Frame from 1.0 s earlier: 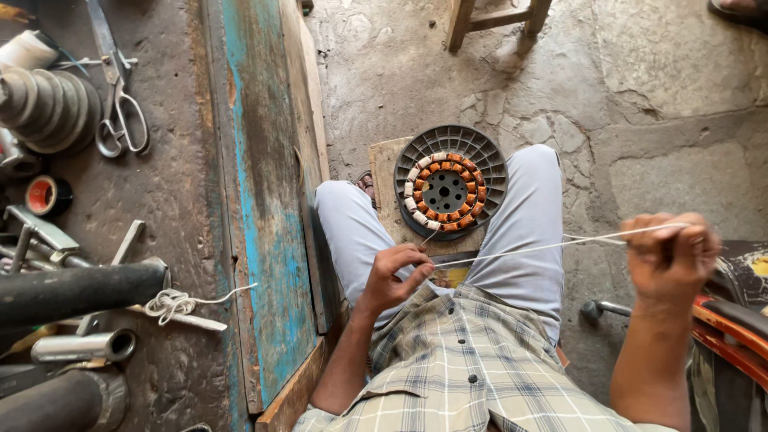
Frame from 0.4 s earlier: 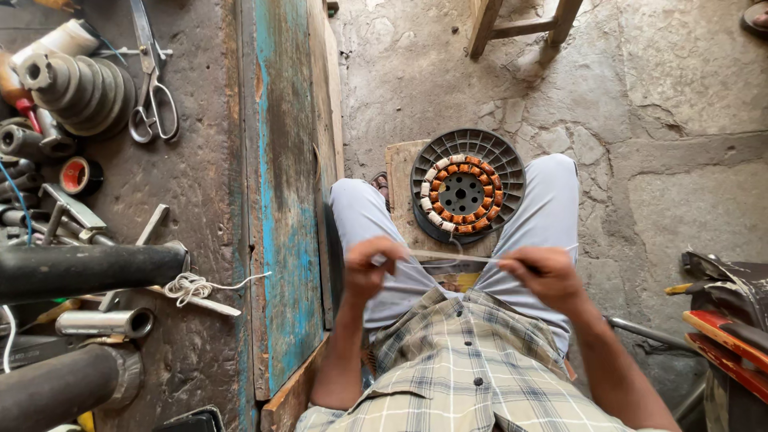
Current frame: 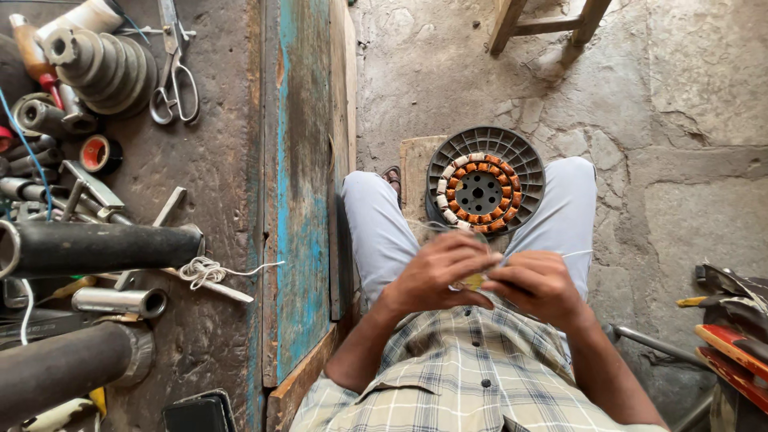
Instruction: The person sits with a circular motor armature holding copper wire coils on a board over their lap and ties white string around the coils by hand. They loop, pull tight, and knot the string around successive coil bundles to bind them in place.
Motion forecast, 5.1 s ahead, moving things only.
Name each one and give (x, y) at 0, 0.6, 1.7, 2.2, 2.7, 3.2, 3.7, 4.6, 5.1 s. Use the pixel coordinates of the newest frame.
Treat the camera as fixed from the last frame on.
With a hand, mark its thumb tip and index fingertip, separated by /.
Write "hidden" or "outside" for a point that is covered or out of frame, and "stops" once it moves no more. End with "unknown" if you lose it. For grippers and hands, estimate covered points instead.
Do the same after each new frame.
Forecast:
long white binding string: (462, 266) (489, 246) (436, 222) (444, 223) (458, 252) (462, 251) (462, 292) (450, 301) (448, 303)
left hand: (481, 291)/(477, 260) (475, 291)/(473, 248) (389, 218)/(375, 196) (354, 208)/(353, 206) (435, 247)/(444, 242) (390, 254)/(406, 253) (459, 293)/(472, 282) (463, 264)/(459, 254) (464, 258)/(458, 254)
right hand: (494, 281)/(502, 270) (487, 276)/(492, 267) (536, 245)/(542, 240) (540, 245)/(545, 239) (516, 261)/(520, 252) (557, 242)/(559, 233) (537, 248)/(537, 239) (497, 264)/(503, 254) (496, 263)/(505, 255)

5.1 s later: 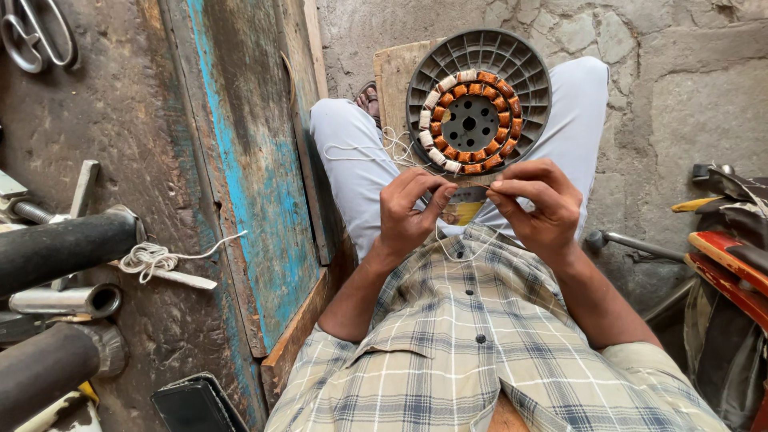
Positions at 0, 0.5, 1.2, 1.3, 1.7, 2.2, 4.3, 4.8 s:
long white binding string: (438, 238) (442, 243) (450, 202) (450, 203) (436, 197) (435, 201) (453, 175) (464, 175)
left hand: (453, 187)/(447, 183) (458, 181)/(454, 177) (448, 191)/(451, 193) (449, 194)/(451, 195) (438, 177)/(436, 175) (438, 164)/(432, 159) (457, 192)/(467, 188) (473, 199)/(478, 190)
right hand: (489, 191)/(499, 182) (492, 170)/(508, 172) (488, 159)/(496, 158) (488, 159)/(496, 157) (481, 142)/(485, 139) (469, 153)/(461, 146) (523, 181)/(518, 172) (559, 153)/(571, 116)

